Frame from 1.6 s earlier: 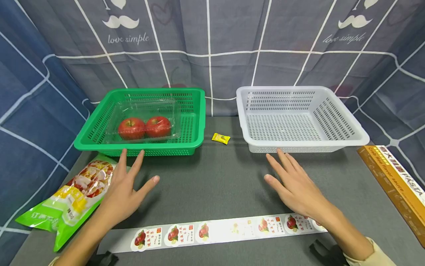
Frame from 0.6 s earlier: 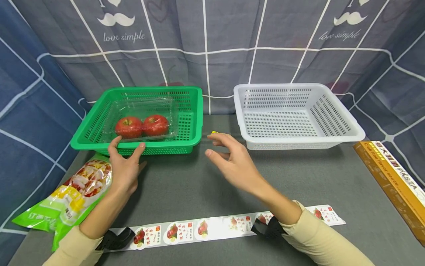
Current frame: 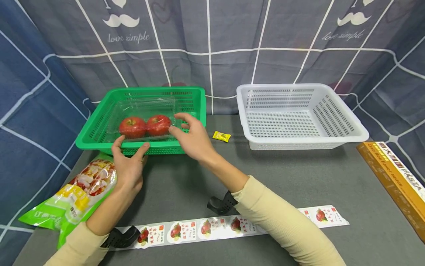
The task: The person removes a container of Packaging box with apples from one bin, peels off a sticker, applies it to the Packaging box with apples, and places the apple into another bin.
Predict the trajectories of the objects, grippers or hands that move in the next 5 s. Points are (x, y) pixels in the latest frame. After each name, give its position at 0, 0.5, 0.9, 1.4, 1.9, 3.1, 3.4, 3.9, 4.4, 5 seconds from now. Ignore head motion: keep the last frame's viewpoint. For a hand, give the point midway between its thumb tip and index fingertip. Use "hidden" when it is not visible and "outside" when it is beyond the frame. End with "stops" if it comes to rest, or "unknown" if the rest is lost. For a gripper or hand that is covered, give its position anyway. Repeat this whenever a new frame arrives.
clear plastic box with two apples: (144, 120) (144, 120) (144, 119) (141, 120) (140, 122) (143, 112) (151, 112) (168, 111) (190, 125) (208, 158)
right hand: (168, 121) (159, 110) (164, 112) (163, 110) (159, 118) (167, 108) (176, 108) (201, 109) (228, 126) (255, 160)

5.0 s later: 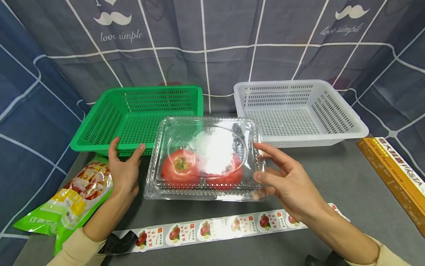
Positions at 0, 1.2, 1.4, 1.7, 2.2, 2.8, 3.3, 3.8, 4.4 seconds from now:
clear plastic box with two apples: (205, 158) (227, 181) (228, 177) (230, 175) stops
left hand: (126, 139) (126, 139) (126, 139) (126, 139) (125, 139) (137, 164) (153, 234) stops
right hand: (253, 159) (267, 182) (268, 177) (271, 172) (271, 171) (287, 189) (286, 206) (277, 221) (249, 231)

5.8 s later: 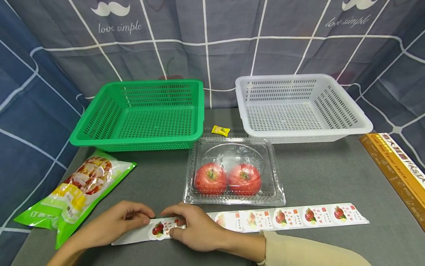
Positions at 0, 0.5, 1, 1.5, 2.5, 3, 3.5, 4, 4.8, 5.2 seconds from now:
apple label sticker: (163, 228) (163, 230) (166, 230) (165, 233) (173, 228) (208, 195) (227, 179) (235, 167) stops
left hand: (149, 221) (150, 221) (152, 219) (151, 220) (152, 220) (151, 223) (153, 222) (154, 223) (154, 223) (170, 188)
right hand: (161, 227) (160, 231) (162, 231) (162, 235) (173, 230) (211, 193) (231, 173) (241, 167) (239, 165) (238, 165)

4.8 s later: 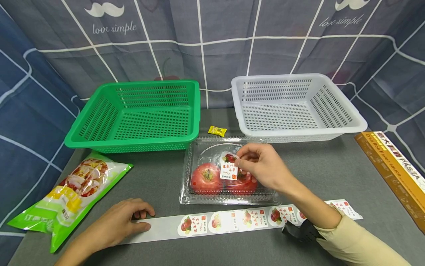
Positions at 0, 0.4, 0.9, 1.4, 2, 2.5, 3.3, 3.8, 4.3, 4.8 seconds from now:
left hand: (151, 224) (167, 189) (190, 173) (192, 177) stops
right hand: (235, 164) (234, 165) (233, 164) (231, 160) (230, 163) (232, 163) (224, 169) (220, 164) (231, 166) (231, 165)

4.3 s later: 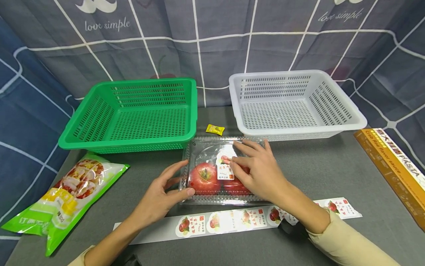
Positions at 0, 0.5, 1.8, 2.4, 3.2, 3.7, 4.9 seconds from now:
right hand: (230, 166) (229, 164) (225, 176) (229, 181) (225, 169) (232, 172) (227, 164)

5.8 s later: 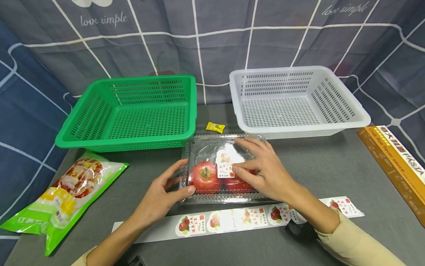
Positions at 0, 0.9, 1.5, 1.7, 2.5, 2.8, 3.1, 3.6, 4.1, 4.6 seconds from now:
clear plastic box with two apples: (228, 168) (228, 168) (228, 168) (228, 168) (228, 168) (228, 168) (228, 168) (229, 169) (229, 175) (234, 175)
right hand: (232, 172) (223, 168) (224, 158) (228, 159) (291, 129) (310, 119) (307, 121) stops

